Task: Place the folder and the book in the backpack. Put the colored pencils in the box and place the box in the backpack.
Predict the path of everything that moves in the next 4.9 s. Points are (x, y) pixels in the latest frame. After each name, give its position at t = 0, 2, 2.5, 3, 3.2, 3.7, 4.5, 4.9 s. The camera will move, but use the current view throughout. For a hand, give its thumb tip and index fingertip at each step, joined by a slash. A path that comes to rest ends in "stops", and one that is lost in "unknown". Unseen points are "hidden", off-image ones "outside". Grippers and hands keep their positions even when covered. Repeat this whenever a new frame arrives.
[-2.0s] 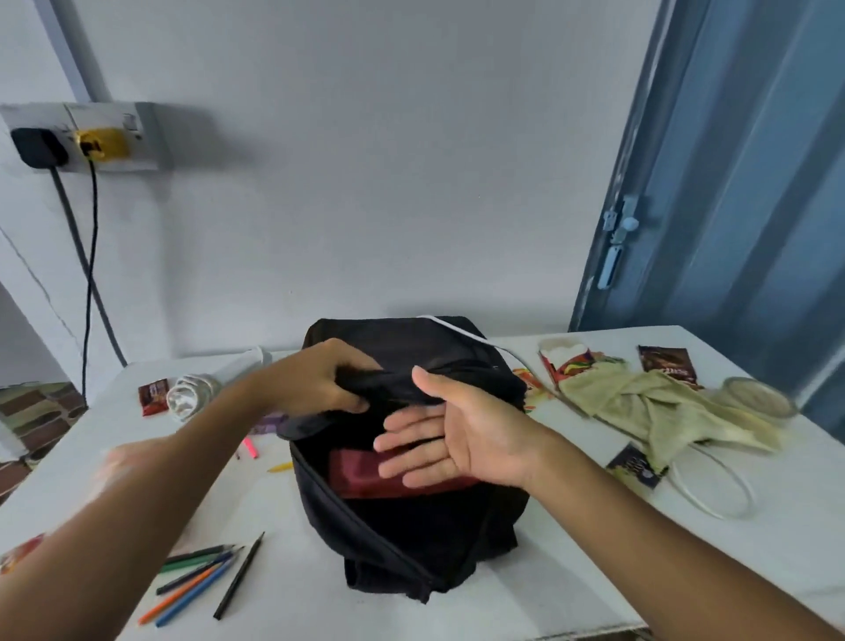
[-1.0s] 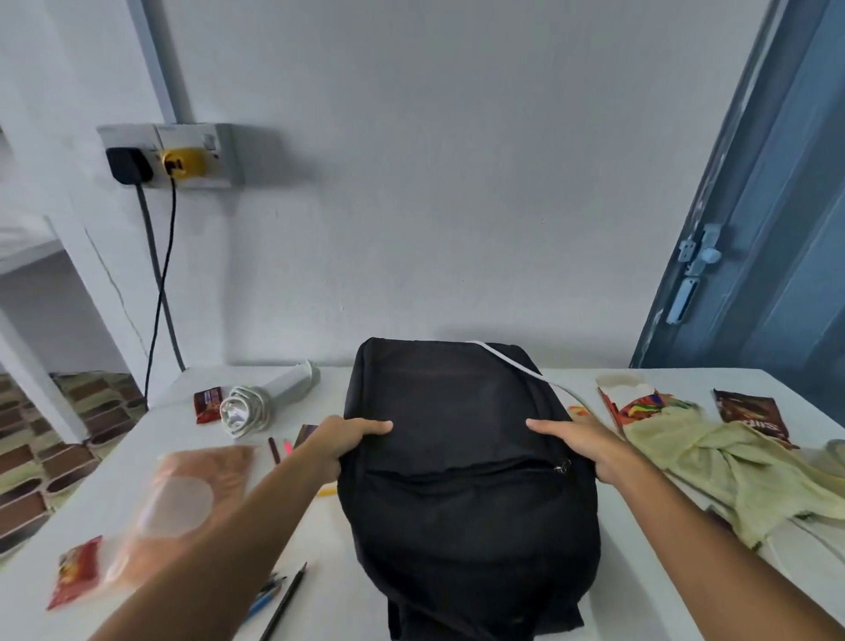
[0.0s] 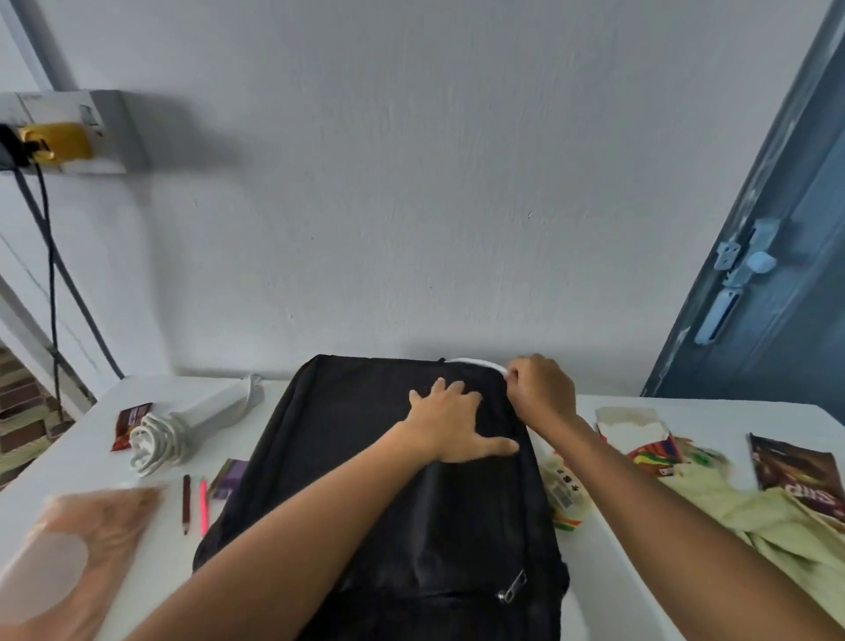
black backpack: (403, 522) (271, 420) (397, 541) (398, 552) (399, 554) (417, 539) stops
long white cable: (503, 370) (594, 473) stops
right hand: (516, 367)/(516, 381) (423, 284)/(429, 273) (517, 422)/(519, 409) (504, 476)/(528, 457) (509, 478)/(533, 434) (545, 521)/(547, 475) (212, 610)/(177, 597) outside

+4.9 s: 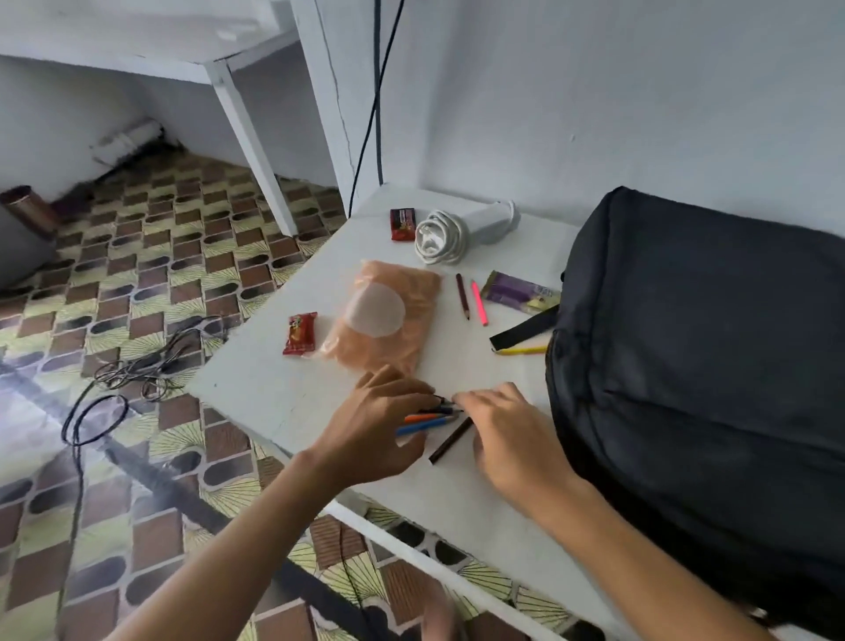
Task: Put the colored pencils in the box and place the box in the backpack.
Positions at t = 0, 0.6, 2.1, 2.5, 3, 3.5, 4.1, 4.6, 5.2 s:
red colored-pencil box: hidden hidden outside outside outside (622, 235) (374, 318) (362, 358) (383, 389)
dark brown pencil: (450, 441) (441, 431) hidden hidden hidden (452, 423) (452, 423) (449, 426) (443, 328)
left hand: (427, 432)/(442, 402) (444, 396)/(451, 376) outside outside outside (574, 229)/(564, 219) (373, 347)/(324, 271) (350, 385)/(335, 323) (364, 393)/(359, 337)
right hand: (479, 421)/(449, 390) (479, 429)/(451, 409) outside outside outside (622, 279)/(660, 212) (443, 365)/(439, 344) (472, 430)/(476, 417) (462, 305)/(461, 305)

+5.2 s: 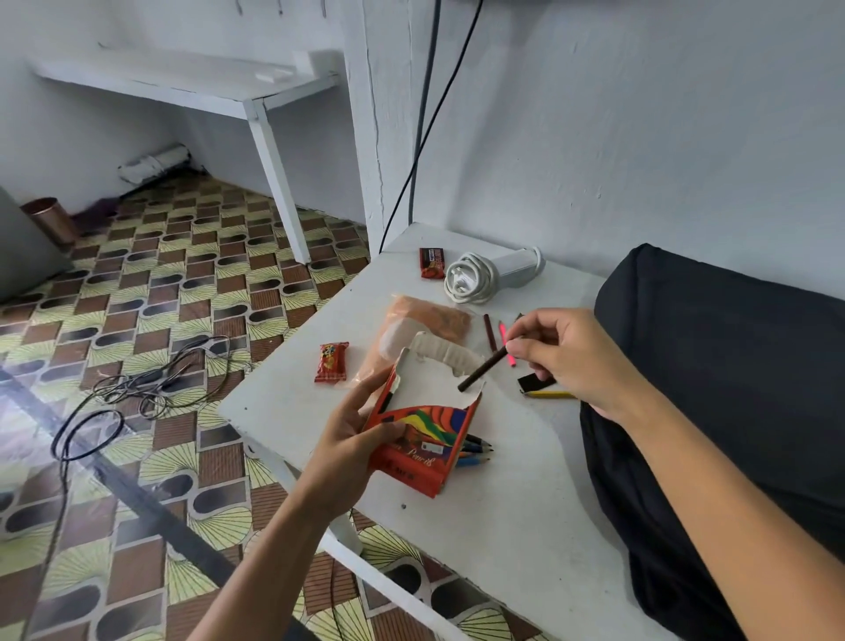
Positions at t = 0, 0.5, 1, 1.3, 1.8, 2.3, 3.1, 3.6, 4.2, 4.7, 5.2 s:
red colored-pencil box: (426, 426) (439, 428) (425, 395) (428, 388) (412, 383) (416, 377) (430, 387) (430, 388) (446, 406) (456, 400) (389, 386)
dark brown pencil: (485, 367) (473, 362) (460, 357) (463, 345) (420, 332) (418, 318) (441, 329) (438, 343) (471, 364) (482, 370) (408, 357)
light blue pencil: (470, 461) (470, 461) (470, 461) (470, 461) (470, 461) (470, 461) (470, 461) (470, 461) hidden hidden (446, 465)
left hand: (406, 428)/(401, 371) (420, 424)/(419, 394) (409, 405)/(409, 368) (414, 396)/(433, 398) (407, 371)/(430, 378) (421, 373)/(445, 373) (441, 408)/(450, 373) (439, 401)/(454, 394) (460, 429)/(449, 384) (465, 447)/(448, 369) (394, 427)/(375, 351)
right hand: (507, 346)/(506, 346) (471, 399)/(468, 402) (439, 438)/(443, 408) (439, 455)/(444, 437) (438, 443)/(440, 422) (445, 431)/(444, 415) (451, 419)/(448, 378) (441, 443)/(456, 425) (471, 387)/(491, 371) (487, 389)/(500, 374) (482, 453)/(479, 446)

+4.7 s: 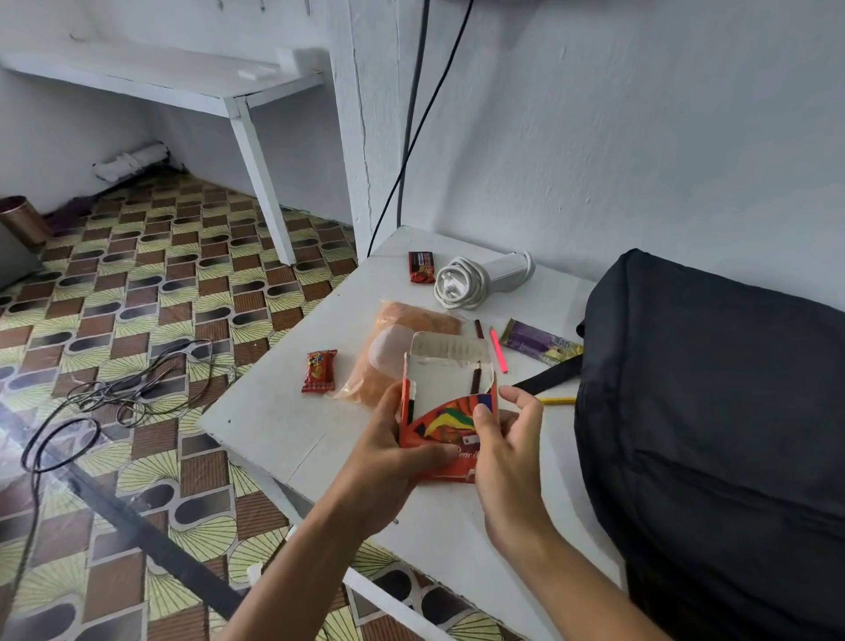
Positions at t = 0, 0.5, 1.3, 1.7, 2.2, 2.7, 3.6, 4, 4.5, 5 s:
red colored-pencil box: (449, 412) (380, 399) (382, 416) (401, 424) (396, 422) (384, 408) (358, 403) (376, 416) (396, 427) (388, 419)
dark brown pencil: (475, 381) (399, 368) (404, 386) (428, 397) (427, 392) (417, 378) (387, 371) hidden hidden hidden
light blue pencil: hidden (438, 475) (466, 409) (454, 378) (437, 383) (425, 379) (395, 374) hidden hidden hidden
orange pencil: (432, 477) (432, 477) (432, 477) (432, 477) (432, 477) (432, 477) (421, 473) (418, 384) (413, 401) (412, 389)
left hand: (459, 462)/(441, 380) (385, 442)/(365, 362) (395, 447)/(369, 383) (402, 456)/(390, 385) (400, 452)/(384, 381) (392, 439)/(372, 373) (367, 431)/(344, 372) (381, 443)/(366, 380) (398, 458)/(388, 384) (394, 449)/(380, 381)
right hand: (481, 401)/(493, 385) (475, 465)/(472, 457) (485, 404)/(492, 404) (462, 351)/(465, 361) (434, 384)/(437, 347) (445, 374)/(435, 357) (443, 461)/(444, 457) (451, 373)/(452, 373) (411, 384)/(425, 368) (433, 380)/(419, 347)

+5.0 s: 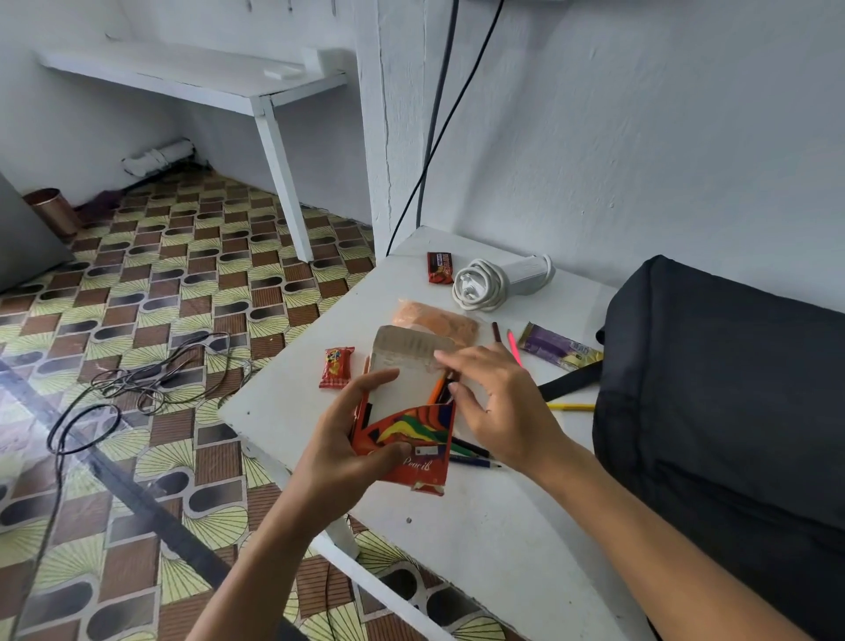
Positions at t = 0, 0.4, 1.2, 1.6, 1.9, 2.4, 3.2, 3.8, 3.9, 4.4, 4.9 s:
red colored-pencil box: (405, 418) (384, 405) (398, 431) (401, 436) (398, 426) (387, 420) (410, 432) (414, 434) (414, 435) (411, 440) (406, 429)
orange pencil: (437, 389) (410, 379) (430, 408) (430, 404) (431, 402) (414, 399) hidden hidden hidden hidden (423, 403)
navy blue pencil: (471, 461) (471, 461) (430, 393) (425, 398) (421, 401) (405, 398) (424, 403) (419, 402) stops
black pencil: (470, 447) (470, 447) (470, 447) (470, 447) (470, 447) (462, 443) (438, 393) (430, 390) (425, 397) (408, 419) (400, 417)
green pencil: (462, 452) (462, 452) (462, 452) (462, 452) (462, 452) (462, 452) (462, 452) (462, 452) (462, 452) (462, 452) (433, 556)
left hand: (411, 448)/(399, 379) (393, 440)/(373, 373) (400, 459)/(390, 387) (402, 464)/(393, 386) (397, 459)/(389, 384) (396, 451)/(376, 382) (424, 463)/(397, 409) (436, 458)/(405, 410) (438, 458)/(403, 407) (441, 455)/(388, 396) (431, 450)/(382, 397)
right hand: (451, 381)/(438, 348) (471, 398)/(455, 396) (447, 380)/(440, 379) (428, 409)/(417, 408) (462, 372)/(432, 375) (496, 451)/(491, 442) (462, 366)/(460, 367) (445, 357)/(439, 349) (430, 364)/(425, 352) (421, 412)/(407, 397) (448, 544)/(453, 527)

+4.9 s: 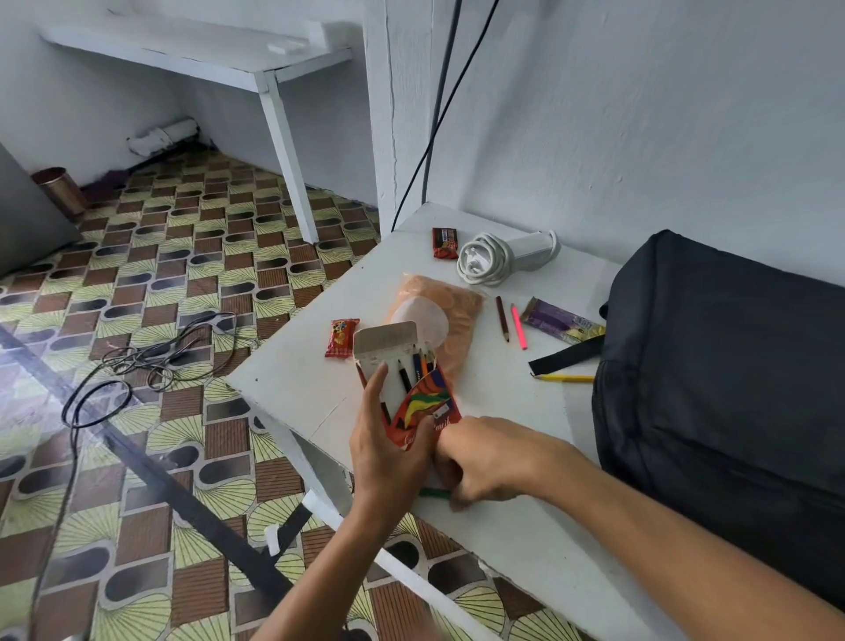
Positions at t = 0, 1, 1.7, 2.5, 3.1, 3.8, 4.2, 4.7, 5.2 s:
red colored-pencil box: (409, 394) (435, 402) (435, 377) (427, 347) (451, 359) (425, 370) (421, 372) stops
black pencil: (404, 378) hidden (437, 431) (405, 328) hidden hidden hidden hidden hidden
green pencil: (434, 493) (448, 362) (447, 353) hidden hidden (436, 353) (432, 353) (429, 355) hidden
short reddish-brown pencil: (502, 317) (502, 317) (502, 317) (502, 317) (502, 317) (502, 317) (497, 294) (415, 320) hidden
left hand: (434, 415)/(387, 362) (444, 432)/(418, 359) (442, 398)/(417, 337) (434, 354)/(407, 304) (462, 380)/(433, 305) (435, 396)/(404, 333) (430, 397)/(399, 338) stops
right hand: (449, 503)/(454, 487) (454, 328)/(451, 325) (440, 339)/(438, 336) (418, 388)/(425, 313) (440, 330)/(471, 256) (530, 309)/(531, 319) (502, 307)/(511, 311) (434, 320)/(437, 320) (400, 363)/(410, 339)

